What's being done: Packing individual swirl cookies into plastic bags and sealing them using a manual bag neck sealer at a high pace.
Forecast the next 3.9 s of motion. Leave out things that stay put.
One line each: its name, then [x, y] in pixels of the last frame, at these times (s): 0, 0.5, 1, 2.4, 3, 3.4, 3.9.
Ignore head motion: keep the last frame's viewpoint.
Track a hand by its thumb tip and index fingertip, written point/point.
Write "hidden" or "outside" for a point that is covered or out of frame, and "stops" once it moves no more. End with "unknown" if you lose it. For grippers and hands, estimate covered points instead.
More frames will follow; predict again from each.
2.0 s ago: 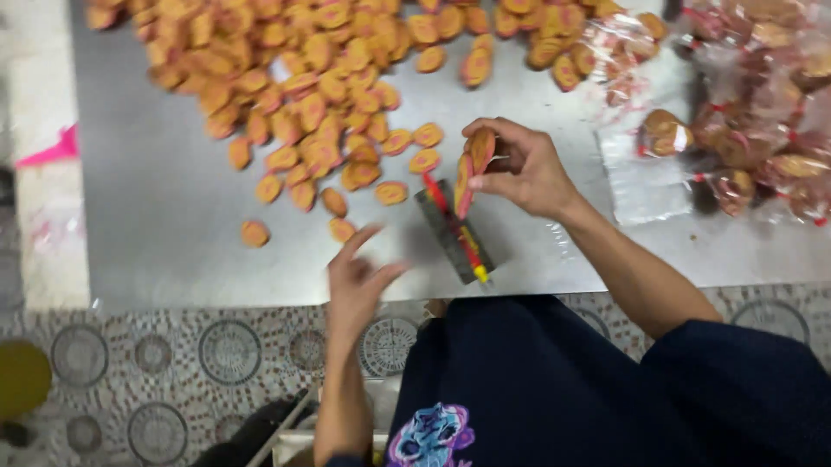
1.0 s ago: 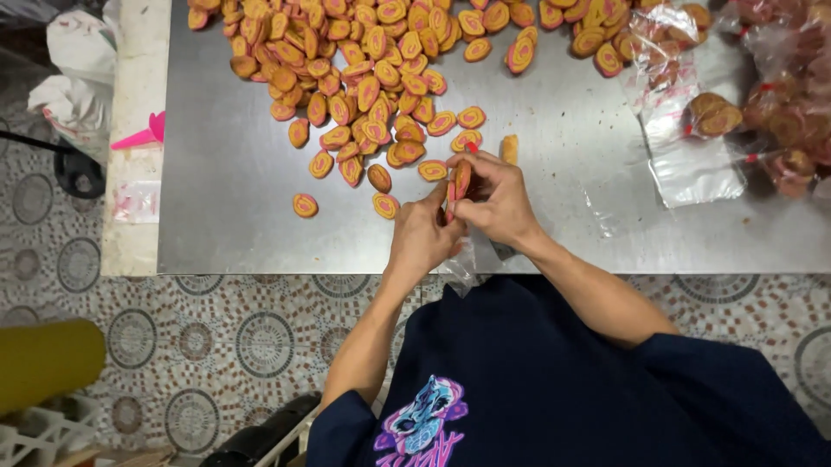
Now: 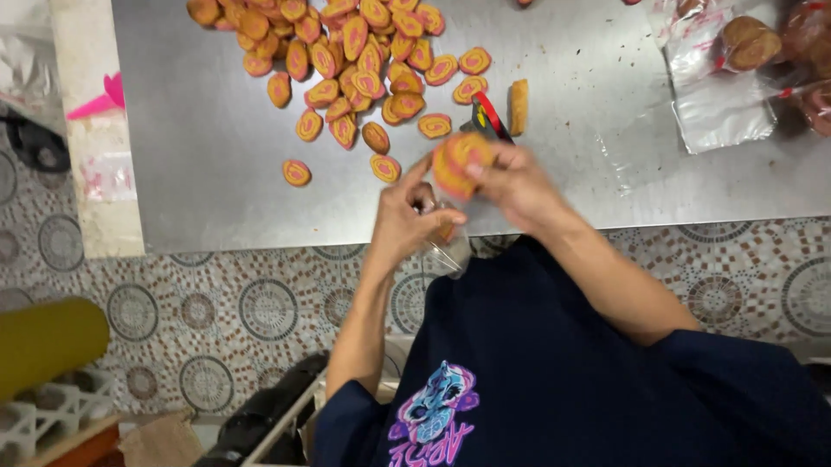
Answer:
stack of swirl cookies: [462, 165] [485, 164] [461, 188] [383, 174] [461, 215] [466, 268] [514, 269]
clear plastic cookie bag: [447, 246] [451, 158] [457, 184] [370, 155] [469, 199] [468, 267] [514, 268]
left hand: [466, 221]/[436, 156] [435, 138]/[438, 152] [458, 156]/[458, 152] [406, 199]/[418, 172] [505, 184]/[503, 198] [499, 258]/[502, 258] [524, 233]/[535, 235]
right hand: [463, 164]/[463, 158] [474, 180]/[470, 149] [469, 190]/[474, 191] [322, 151]/[360, 148] [507, 100]/[509, 114] [482, 230]/[499, 223] [553, 248]/[515, 228]

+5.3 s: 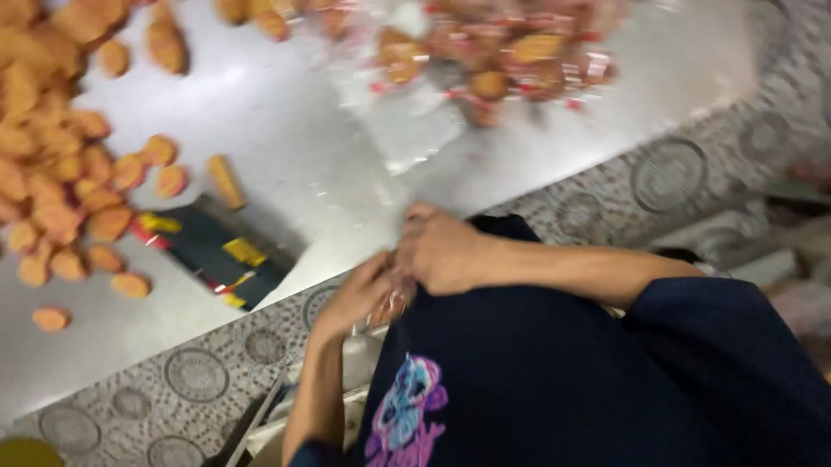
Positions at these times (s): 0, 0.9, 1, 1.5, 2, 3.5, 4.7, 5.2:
clear plastic cookie bag: hidden [353, 177] [346, 186] [208, 376] [149, 427] outside outside [33, 361]
stack of swirl cookies: hidden hidden hidden hidden hidden [40, 269] [37, 343] [46, 360]
left hand: [395, 272]/[404, 263] [338, 194]/[342, 198] [325, 203]/[336, 207] [200, 347]/[208, 332] [157, 408]/[162, 410] outside outside [76, 332]/[69, 323]
right hand: [399, 273]/[411, 268] [511, 157]/[511, 145] [469, 175]/[463, 148] [217, 325]/[240, 322] [162, 398]/[179, 384] [35, 280]/[42, 258] [54, 358]/[28, 332] [63, 385]/[45, 352]

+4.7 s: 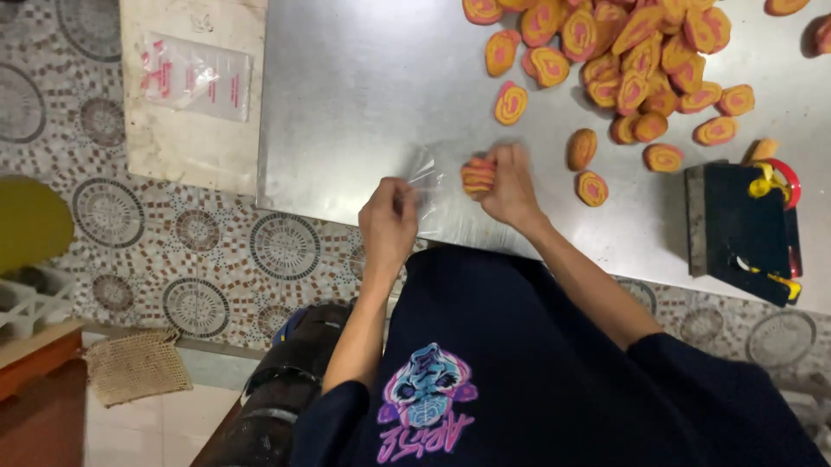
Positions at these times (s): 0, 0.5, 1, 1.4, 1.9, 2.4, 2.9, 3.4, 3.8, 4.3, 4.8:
clear plastic cookie bag: [431, 182] [549, 192] [625, 285] [628, 311] [661, 318] [780, 299] outside outside [820, 318] outside outside
stack of swirl cookies: [478, 176] [585, 220] [638, 285] [639, 301] [656, 325] [794, 288] outside outside [816, 331] [827, 368] outside
left hand: [410, 194]/[408, 192] [537, 195]/[538, 183] [618, 272]/[614, 271] [625, 296]/[625, 298] [663, 324]/[660, 328] [809, 302]/[799, 310] outside outside [789, 299]/[816, 256] outside outside
right hand: [471, 199]/[490, 162] [570, 251]/[576, 209] [638, 307]/[619, 259] [625, 311]/[640, 279] [642, 331]/[698, 283] [748, 323]/[802, 263] outside outside outside outside outside

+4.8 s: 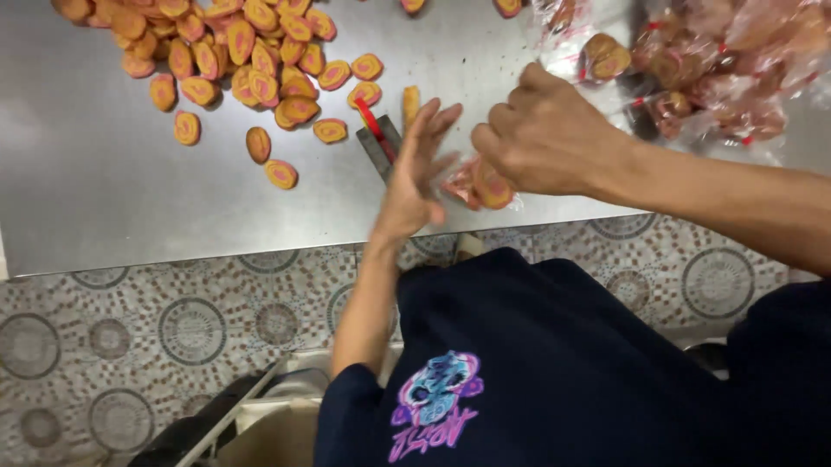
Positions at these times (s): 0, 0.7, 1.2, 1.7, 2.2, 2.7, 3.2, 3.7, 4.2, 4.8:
bag neck sealer with red tape: [382, 145] [382, 145] [382, 145] [382, 145] [382, 145] [382, 145] [382, 145] [458, 103] [443, 125] [424, 94]
clear plastic cookie bag: [483, 184] [518, 176] [419, 216] [416, 231] [400, 276] [403, 221] [483, 240] [673, 81] [779, 87] hidden
stack of swirl cookies: [486, 184] [443, 211] [422, 225] [411, 249] [400, 276] [443, 259] [482, 242] [673, 81] [779, 87] hidden
left hand: [435, 225]/[436, 104] [544, 213]/[513, 108] [417, 197]/[422, 208] [413, 252]/[410, 249] [415, 244]/[421, 261] [415, 219]/[412, 208] [487, 213]/[490, 217] [536, 120]/[517, 92] [491, 163]/[496, 139] [456, 81]/[446, 88]
right hand: [500, 132]/[514, 146] [514, 161]/[512, 137] [458, 157]/[423, 122] [425, 214]/[438, 222] [422, 239]/[425, 239] [424, 194]/[430, 202] [523, 204]/[523, 214] [674, 92]/[675, 107] [779, 78]/[785, 68] [824, 206]/outside

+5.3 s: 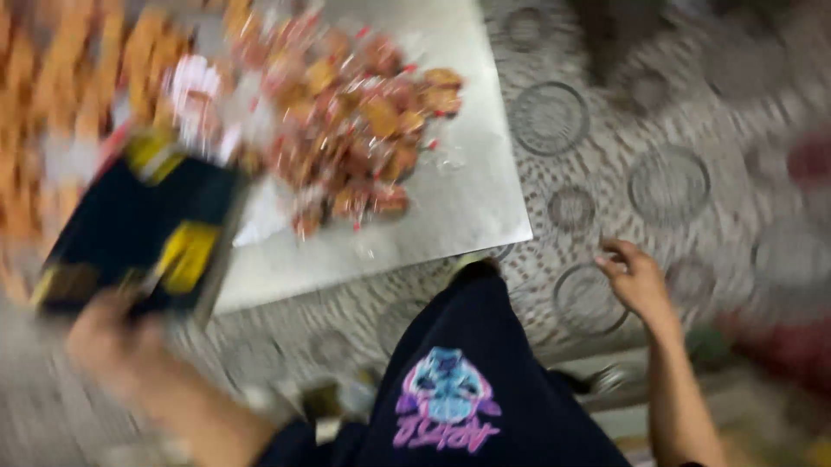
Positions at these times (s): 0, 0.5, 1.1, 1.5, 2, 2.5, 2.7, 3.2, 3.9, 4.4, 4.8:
bag neck sealer with red tape: [143, 227] [473, 94] outside [428, 3] outside stops
clear bag of pink-edged cookies: hidden hidden outside outside outside outside outside outside outside outside [395, 51]
left hand: [143, 317]/[129, 288] [479, 133]/[434, 120] [482, 12]/[464, 6] outside outside outside outside outside outside outside [418, 55]/[421, 66]
right hand: [600, 262]/[602, 246] [735, 262]/[732, 249] outside outside outside outside outside outside outside outside outside

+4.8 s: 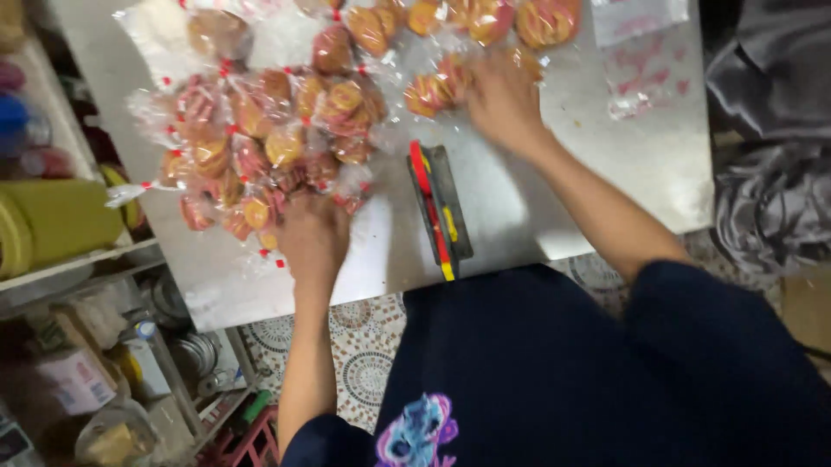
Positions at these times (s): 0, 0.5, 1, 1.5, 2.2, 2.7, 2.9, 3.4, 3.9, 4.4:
clear bag of swirl cookies: [486, 18] [486, 18] [483, 3] [380, 234] [320, 345] [342, 431] [340, 393] [399, 331] [378, 381] [420, 246]
left hand: [333, 209]/[328, 211] [370, 198]/[363, 167] [311, 328]/[315, 308] [370, 234]/[357, 211] [321, 407]/[311, 371] [361, 439]/[360, 411] [351, 375]/[348, 383] [378, 367]/[378, 359] [404, 374]/[400, 384] [432, 252]/[430, 242]
right hand: [467, 84]/[467, 83] [470, 44]/[426, 15] outside [263, 245]/[301, 226] outside/[192, 382] outside/[264, 456] [294, 424]/[312, 404] [412, 354]/[420, 361] [416, 379]/[402, 364] [460, 236]/[464, 246]

